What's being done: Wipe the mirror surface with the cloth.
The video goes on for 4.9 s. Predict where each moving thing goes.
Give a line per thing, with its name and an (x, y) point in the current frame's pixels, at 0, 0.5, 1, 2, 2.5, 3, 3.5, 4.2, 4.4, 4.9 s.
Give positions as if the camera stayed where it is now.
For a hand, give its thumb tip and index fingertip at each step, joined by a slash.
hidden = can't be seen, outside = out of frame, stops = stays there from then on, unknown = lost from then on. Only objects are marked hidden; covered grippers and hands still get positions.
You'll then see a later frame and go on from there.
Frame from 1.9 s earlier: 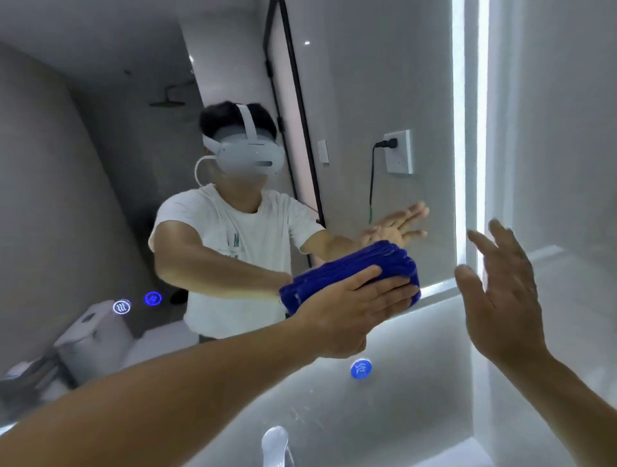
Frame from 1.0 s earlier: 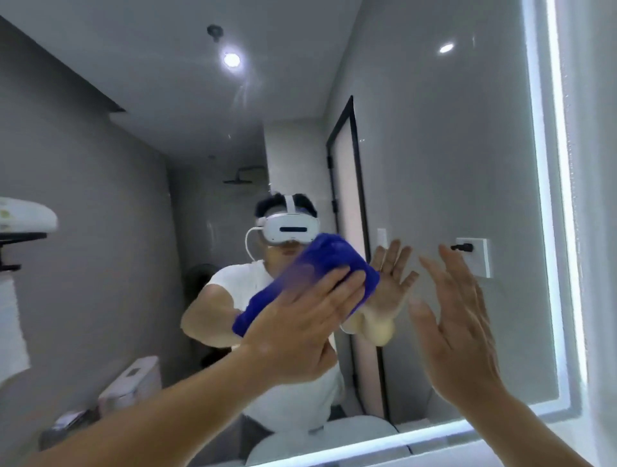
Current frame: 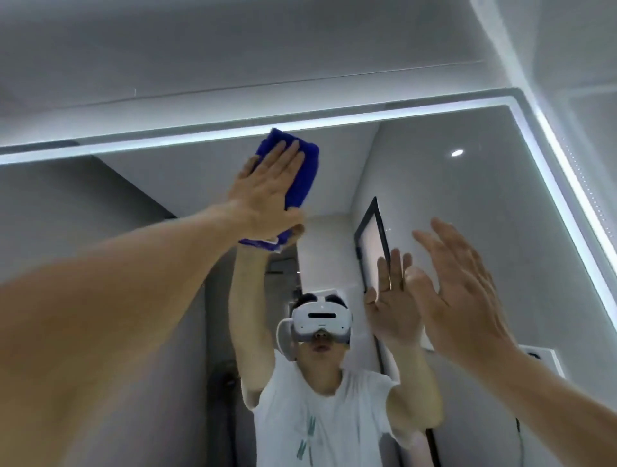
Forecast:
blue folded cloth: (280, 185) (225, 271) (189, 184) (138, 273) outside outside outside outside outside outside
left hand: (299, 208)/(297, 149) (247, 315)/(240, 243) (221, 192)/(196, 143) (180, 268)/(149, 219) outside outside outside outside outside outside
right hand: (414, 269)/(411, 228) (370, 276)/(365, 227) (302, 265)/(307, 220) (260, 351)/(268, 301) (198, 463)/(230, 394) outside/(261, 424) outside/(282, 455) outside outside outside

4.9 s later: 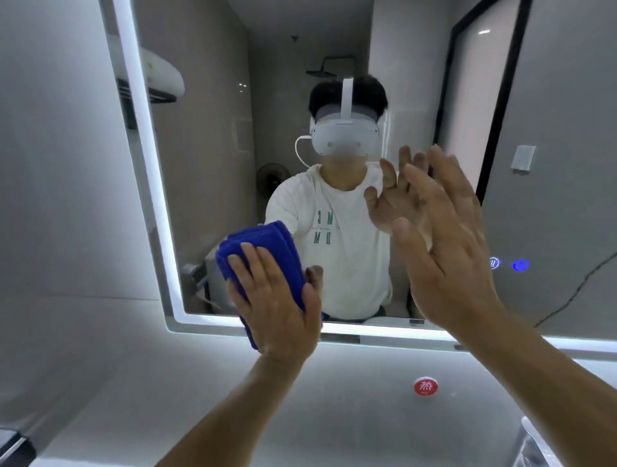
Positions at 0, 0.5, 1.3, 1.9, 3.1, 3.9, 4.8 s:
blue folded cloth: (268, 279) (375, 276) (140, 201) (387, 190) outside outside outside
left hand: (297, 274)/(253, 242) (387, 312)/(426, 278) (162, 198)/(107, 161) (421, 224)/(453, 166) outside outside (237, 0)/outside
right hand: (407, 218)/(409, 164) (494, 189)/(498, 131) (309, 150)/(314, 82) (566, 154)/(566, 80) (415, 63)/(414, 1) outside outside

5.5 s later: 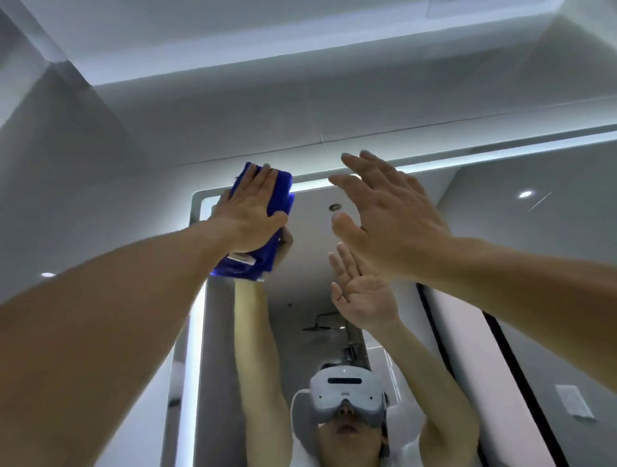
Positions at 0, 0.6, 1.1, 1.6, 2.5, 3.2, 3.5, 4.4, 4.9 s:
blue folded cloth: (255, 220) (331, 369) (302, 216) (357, 376) (394, 290) (385, 193) (410, 220) (416, 203) (526, 364)
left hand: (278, 213)/(272, 170) (383, 423)/(385, 339) (326, 216)/(317, 170) (418, 453)/(410, 346) (455, 323)/(436, 253) (408, 185)/(398, 148) (442, 225)/(435, 179) (446, 202)/(440, 157) (608, 433)/(594, 349)
right hand: (333, 209)/(327, 166) (370, 237)/(359, 191) (373, 220)/(367, 181) (396, 249)/(384, 207) (476, 234)/(458, 195) (468, 189)/(456, 153) (521, 214)/(498, 178) (501, 200)/(478, 168) (576, 258)/(545, 224)

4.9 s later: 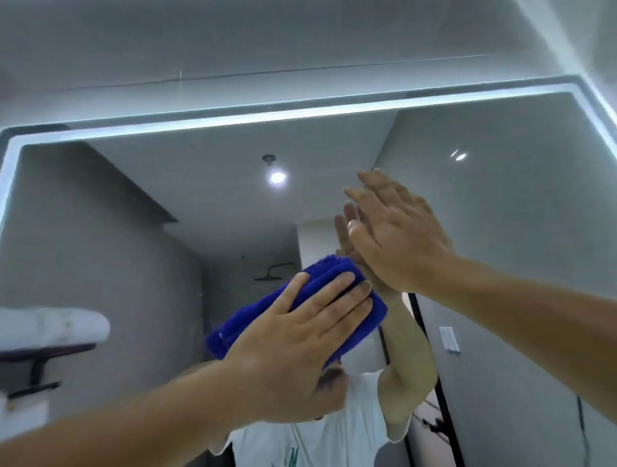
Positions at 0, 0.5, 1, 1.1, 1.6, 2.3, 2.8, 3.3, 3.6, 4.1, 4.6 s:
blue folded cloth: (301, 313) (286, 138) (362, 300) (348, 298) (133, 270) (142, 281) (304, 343) (271, 422) outside (216, 348) outside
left hand: (345, 367)/(358, 300) (314, 131)/(305, 89) (401, 343)/(419, 294) (380, 328)/(401, 280) (162, 252)/(141, 206) (35, 219)/(74, 223) (130, 253)/(145, 213) (61, 287)/(87, 242) (63, 346)/(84, 296) outside outside
right hand: (352, 218)/(344, 184) (386, 159)/(379, 121) (402, 199)/(391, 162) (395, 209)/(382, 172) (228, 245)/(237, 199) (91, 298)/(134, 254) (299, 386)/(278, 333) (230, 454)/(249, 388) outside (178, 359)/(204, 301) outside

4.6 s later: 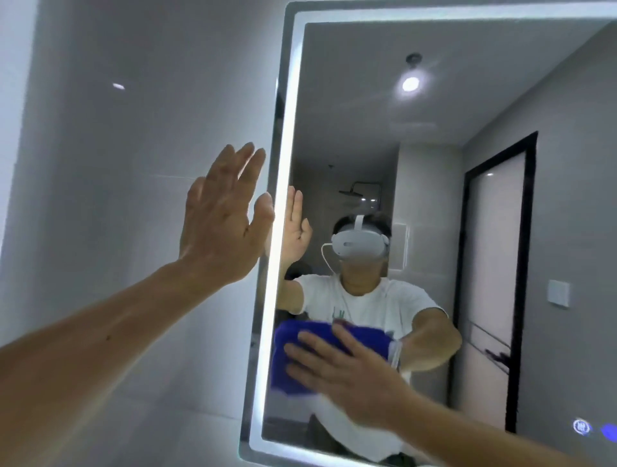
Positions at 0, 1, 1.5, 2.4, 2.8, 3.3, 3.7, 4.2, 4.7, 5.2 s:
blue folded cloth: (330, 358) (293, 147) (306, 50) outside (580, 65) outside outside outside outside outside
left hand: (267, 191)/(260, 148) (226, 128)/(228, 81) (269, 47)/(266, 5) (586, 69)/(555, 13) outside outside outside outside outside outside
right hand: (340, 385)/(301, 359) (274, 171)/(266, 132) (283, 48)/outside outside (564, 52)/outside outside outside outside outside outside

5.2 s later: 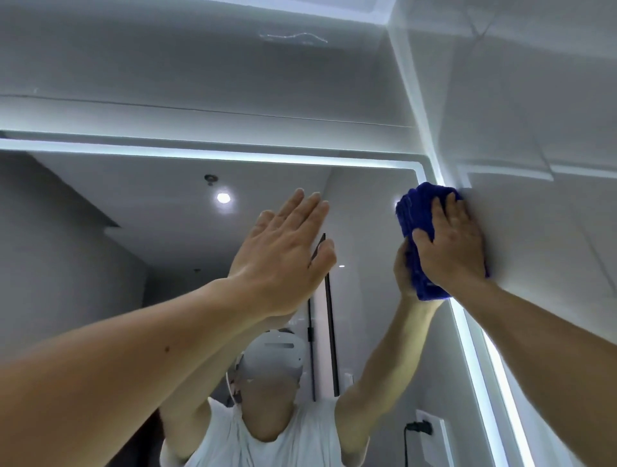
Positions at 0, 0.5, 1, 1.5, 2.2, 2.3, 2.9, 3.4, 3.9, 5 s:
blue folded cloth: (439, 241) (326, 252) (126, 263) outside outside outside outside outside outside (256, 376)
left hand: (328, 236)/(326, 193) (210, 234)/(217, 185) outside outside outside outside outside outside outside (136, 351)/(138, 292)
right hand: (420, 230)/(440, 201) (304, 239)/(324, 203) (96, 253)/(119, 209) outside outside outside outside outside outside (240, 377)/(266, 326)

